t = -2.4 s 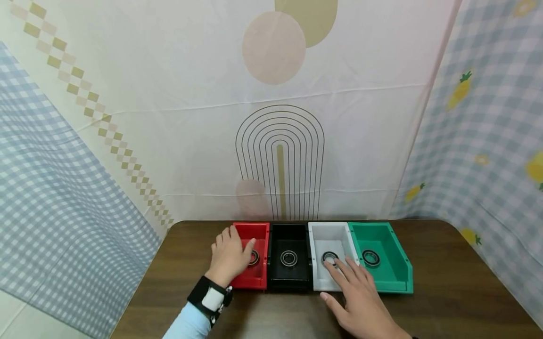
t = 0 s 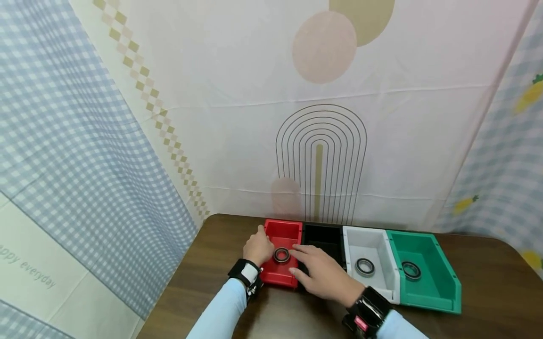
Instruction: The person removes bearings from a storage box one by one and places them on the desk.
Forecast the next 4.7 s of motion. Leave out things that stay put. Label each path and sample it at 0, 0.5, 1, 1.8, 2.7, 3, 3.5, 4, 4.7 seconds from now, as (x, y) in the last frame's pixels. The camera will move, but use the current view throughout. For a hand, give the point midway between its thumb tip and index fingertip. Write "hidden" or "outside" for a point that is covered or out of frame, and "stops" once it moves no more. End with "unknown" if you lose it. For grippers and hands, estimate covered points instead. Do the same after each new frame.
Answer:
black and silver ball bearing: (282, 254) (282, 254) hidden hidden (277, 257) (276, 266) (273, 286) (266, 321) (262, 321)
right hand: (292, 260) (278, 258) (284, 262) (281, 259) (279, 255) (276, 262) (275, 288) (266, 323) (259, 336)

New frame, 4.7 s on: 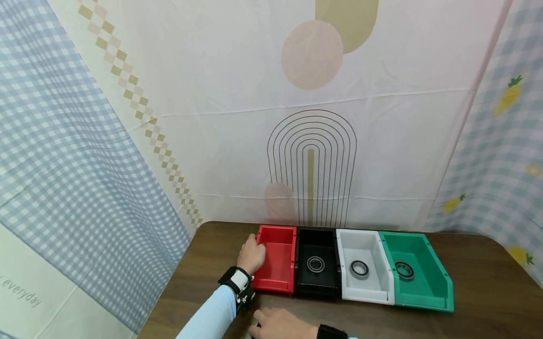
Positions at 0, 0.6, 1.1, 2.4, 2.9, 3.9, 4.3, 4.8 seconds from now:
black and silver ball bearing: (258, 329) (257, 329) (258, 328) (269, 333) stops
left hand: (261, 241) (262, 241) (262, 241) (272, 261) (285, 262) (301, 242) (299, 240) (299, 238)
right hand: outside outside outside (349, 264) (346, 266) (347, 263) (346, 264) (339, 266)

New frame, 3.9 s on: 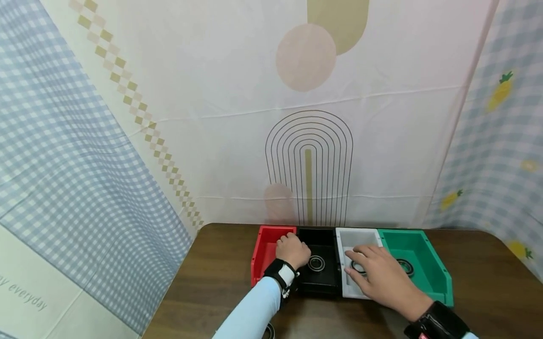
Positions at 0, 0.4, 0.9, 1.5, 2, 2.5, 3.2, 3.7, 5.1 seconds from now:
black and silver ball bearing: (316, 263) (316, 263) (316, 263) (316, 263) (313, 261) hidden hidden hidden (319, 301)
right hand: (346, 261) (346, 262) (339, 264) (321, 271) (316, 270) (320, 269) (320, 269) (319, 269) (315, 302)

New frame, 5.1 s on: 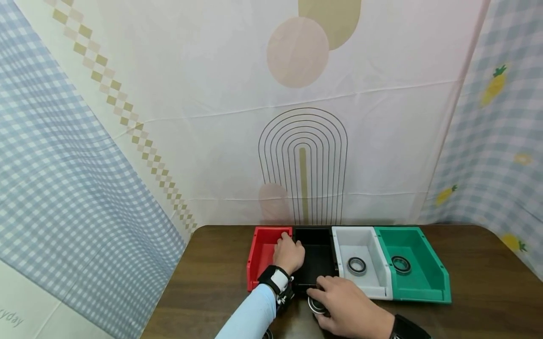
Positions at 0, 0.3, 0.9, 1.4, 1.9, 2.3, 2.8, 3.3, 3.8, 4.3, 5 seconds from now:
black and silver ball bearing: (316, 303) (316, 305) (319, 320) (317, 321) (317, 322) (318, 320) (323, 325) stops
left hand: (295, 238) (295, 237) (296, 238) (296, 238) (296, 239) (297, 239) (308, 246) (332, 269) (337, 263) (339, 246) (340, 248)
right hand: (313, 304) (313, 307) (317, 324) (318, 329) (317, 328) (315, 321) (336, 272) (365, 266) (365, 265) (363, 265) (361, 269)

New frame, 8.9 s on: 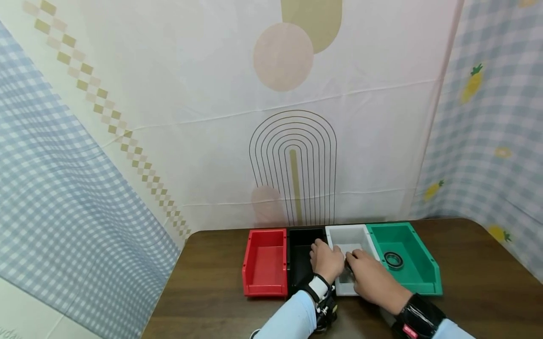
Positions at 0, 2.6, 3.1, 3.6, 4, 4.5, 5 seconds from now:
black and silver ball bearing: (350, 269) hidden hidden (358, 322) (366, 324) stops
left hand: (328, 241) (328, 240) (329, 241) (329, 240) (332, 245) (350, 256) (363, 261)

